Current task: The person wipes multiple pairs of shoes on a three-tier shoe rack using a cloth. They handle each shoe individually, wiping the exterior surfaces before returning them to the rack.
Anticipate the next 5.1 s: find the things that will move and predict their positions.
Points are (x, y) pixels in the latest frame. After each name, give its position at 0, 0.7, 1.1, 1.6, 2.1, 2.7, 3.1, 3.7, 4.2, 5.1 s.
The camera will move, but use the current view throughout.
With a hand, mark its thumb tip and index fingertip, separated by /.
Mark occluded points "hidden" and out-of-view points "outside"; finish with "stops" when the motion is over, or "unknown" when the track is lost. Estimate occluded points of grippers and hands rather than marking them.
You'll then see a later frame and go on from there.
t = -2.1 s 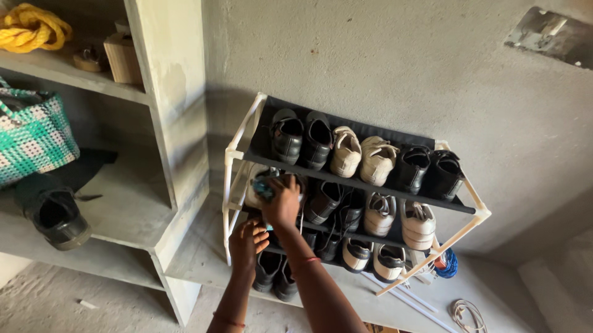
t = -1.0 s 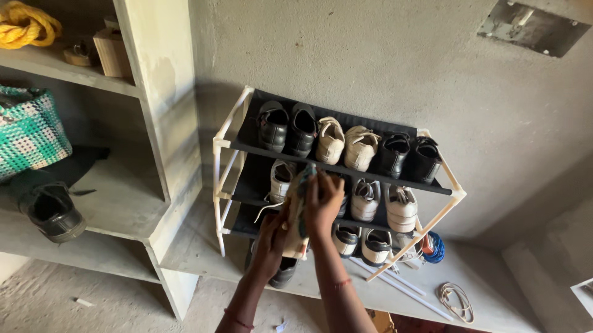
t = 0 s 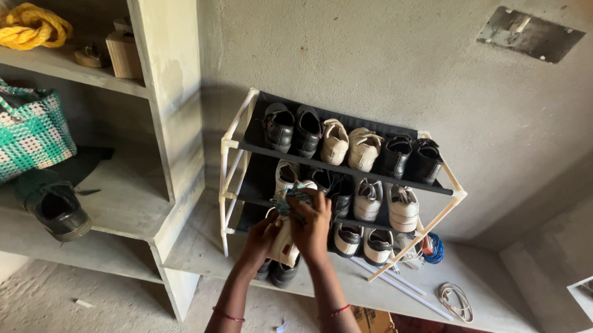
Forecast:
teal patterned cloth: (293, 201) (281, 243) (334, 198) (303, 222) (271, 215) (264, 173) (282, 150) (327, 195) (290, 223) (343, 152)
white lace-up sneaker: (288, 229) (272, 202) (296, 223) (250, 208) (260, 190) (258, 170) (265, 178) stops
black strap shoe: (278, 128) (278, 128) (278, 128) (278, 128) (278, 128) (278, 128) (280, 123) (282, 163) (291, 175) (317, 205)
left hand: (279, 223)/(284, 213) (265, 215)/(280, 211) (278, 225)/(291, 222) (235, 218)/(247, 209) (222, 203)/(242, 204) (227, 192)/(252, 189) (261, 174)/(267, 166) (267, 174)/(260, 151) (276, 191)/(271, 169) (298, 207)/(304, 195)
right hand: (294, 215)/(294, 199) (286, 244)/(293, 232) (328, 205)/(336, 196) (303, 220)/(312, 211) (263, 222)/(271, 197) (259, 178)/(269, 160) (274, 137)/(287, 122) (321, 195)/(331, 167) (289, 237)/(292, 212) (343, 155)/(352, 138)

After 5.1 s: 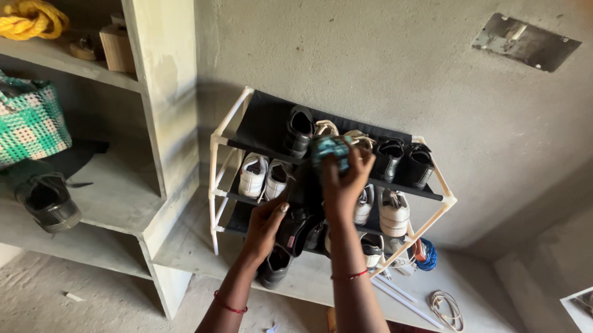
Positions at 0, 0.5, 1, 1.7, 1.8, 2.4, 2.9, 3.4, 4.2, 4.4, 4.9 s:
teal patterned cloth: (331, 153) (325, 200) (280, 219) (279, 126) (293, 126) (307, 219) (305, 181) (305, 205) (324, 182) (320, 189) (305, 218)
black strap shoe: (304, 205) (301, 182) (270, 166) (269, 127) stops
black strap shoe: (297, 131) (297, 131) (297, 131) (294, 124) (297, 129) (292, 160) (299, 196) (304, 192) (303, 222) (301, 224) (270, 192)
left hand: (285, 206)/(292, 195) (271, 188)/(286, 185) (244, 178)/(262, 169) (268, 198)/(259, 180) (273, 200)/(266, 184) (256, 186)/(276, 170) (293, 209)/(285, 178) (287, 207)/(295, 187) (282, 213)/(297, 209) (277, 215)/(293, 213) (248, 203)/(262, 197)
right hand: (331, 156)/(340, 139) (314, 214)/(318, 201) (269, 220)/(285, 202) (276, 126)/(293, 118) (293, 129)/(311, 108) (303, 223)/(320, 202) (300, 185)/(322, 160) (304, 215)/(305, 199) (325, 186)/(330, 169) (327, 196)/(330, 184) (301, 239)/(315, 219)

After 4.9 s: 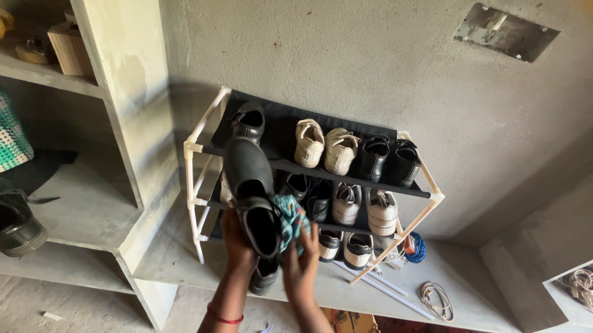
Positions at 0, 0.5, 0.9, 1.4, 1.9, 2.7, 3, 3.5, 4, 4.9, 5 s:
teal patterned cloth: (291, 220) (295, 181) (282, 147) (307, 158) (322, 162) (282, 199) (288, 210) (280, 189) (282, 200) (304, 231) (314, 218)
black strap shoe: (252, 197) (261, 145) (283, 138) stops
cream sneaker: (309, 142) (309, 142) (309, 142) (310, 135) (339, 116) (266, 194) (287, 201) (287, 223) (290, 226) (279, 215) (288, 230)
left hand: (230, 208)/(244, 201) (248, 191)/(250, 172) (261, 206)/(257, 186) (267, 211)/(269, 198) (279, 214)/(283, 198) (266, 206)/(254, 175) (283, 213)/(286, 191) (281, 215)/(287, 199) (279, 214)/(290, 210) (258, 208)/(282, 206) (271, 214)/(289, 214)
right hand: (287, 242)/(301, 220) (289, 204)/(292, 180) (284, 149)/(286, 128) (309, 146)/(320, 127) (326, 160)/(341, 149) (278, 225)/(291, 198) (289, 222)/(299, 208) (297, 207)/(301, 192) (297, 209)/(298, 193) (305, 237)/(308, 229) (315, 222)/(319, 214)

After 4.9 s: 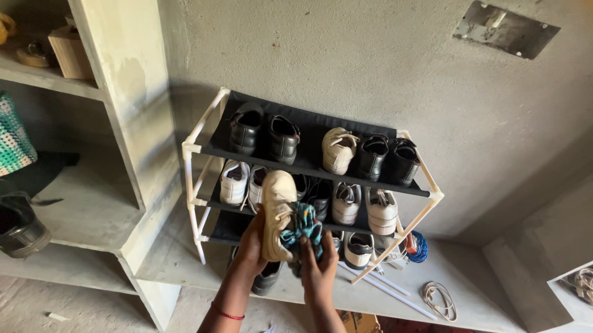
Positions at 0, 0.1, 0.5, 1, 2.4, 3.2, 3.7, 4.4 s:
teal patterned cloth: (304, 231) (314, 218) (300, 221) (261, 275) (333, 160) (345, 238) (302, 225) (286, 217)
cream sneaker: (278, 216) (288, 230) (277, 224) (256, 225) (313, 147) stops
cream sneaker: (338, 151) (338, 151) (338, 151) (338, 151) (338, 142) (288, 219) (297, 202) (294, 202)
left hand: (258, 209)/(282, 207) (271, 215)/(289, 214) (263, 214)/(279, 215) (237, 215)/(259, 222) (276, 238)/(291, 235) (271, 210)/(279, 199) (287, 212)/(288, 185) (272, 211)/(286, 205)
right hand: (304, 237)/(308, 229) (315, 223)/(319, 215) (304, 239)/(309, 224) (260, 282)/(272, 245) (338, 163)/(343, 139) (337, 244)/(345, 213) (299, 245)/(303, 223) (290, 237)/(281, 219)

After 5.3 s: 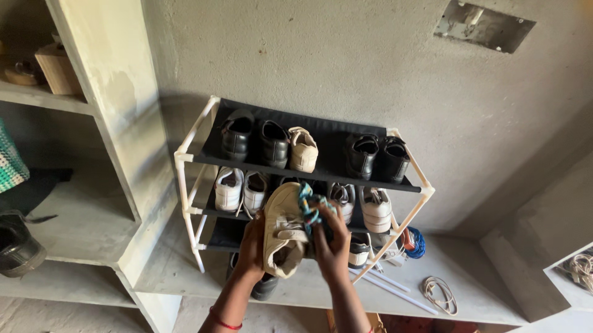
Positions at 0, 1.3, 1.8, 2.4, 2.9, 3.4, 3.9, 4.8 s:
teal patterned cloth: (313, 207) (344, 139) (355, 140) (379, 146) (329, 237) (291, 231) (328, 209) (314, 234)
cream sneaker: (285, 230) (329, 131) (331, 150) stops
black lace-up shoe: (361, 156) hidden (362, 153) (379, 136) (294, 204) (289, 216) (305, 251) (308, 264)
left hand: (257, 214)/(278, 215) (287, 229)/(288, 210) (289, 228)/(290, 213) (304, 232)/(307, 217) (272, 204)/(275, 182) (283, 228)/(283, 202) (283, 243)/(287, 220) (292, 247)/(301, 233)
right hand: (317, 223)/(317, 204) (338, 144)/(350, 134) (353, 138)/(358, 135) (373, 156)/(382, 140) (317, 247)/(326, 226) (282, 260)/(289, 235) (321, 212)/(328, 199) (318, 250)/(313, 233)

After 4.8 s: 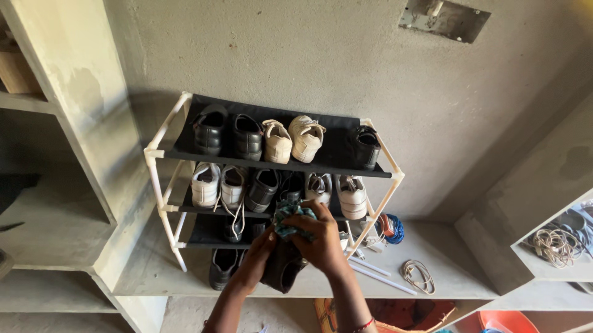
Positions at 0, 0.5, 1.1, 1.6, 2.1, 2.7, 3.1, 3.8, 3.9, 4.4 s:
teal patterned cloth: (293, 219) (314, 209) (307, 200) (274, 255) (289, 206) (293, 210) (303, 212) (325, 247) (327, 243) (367, 191)
black lace-up shoe: (286, 247) (282, 232) (273, 236) (268, 215) (283, 230) (283, 233) (286, 236) (302, 212) (304, 210) (346, 161)
left hand: (273, 233)/(282, 220) (258, 224)/(276, 221) (259, 230)/(282, 230) (247, 219)/(266, 212) (270, 228)/(265, 206) (269, 230)/(270, 207) (274, 230)/(278, 211) (279, 211)/(290, 202) (281, 212)/(292, 204) (275, 210)/(293, 204)
right hand: (297, 234)/(292, 218) (311, 221)/(312, 206) (306, 212)/(308, 195) (267, 272)/(266, 252) (283, 216)/(286, 198) (290, 222)/(288, 204) (299, 223)/(297, 209) (304, 262)/(316, 235) (308, 256)/(322, 238) (349, 198)/(359, 183)

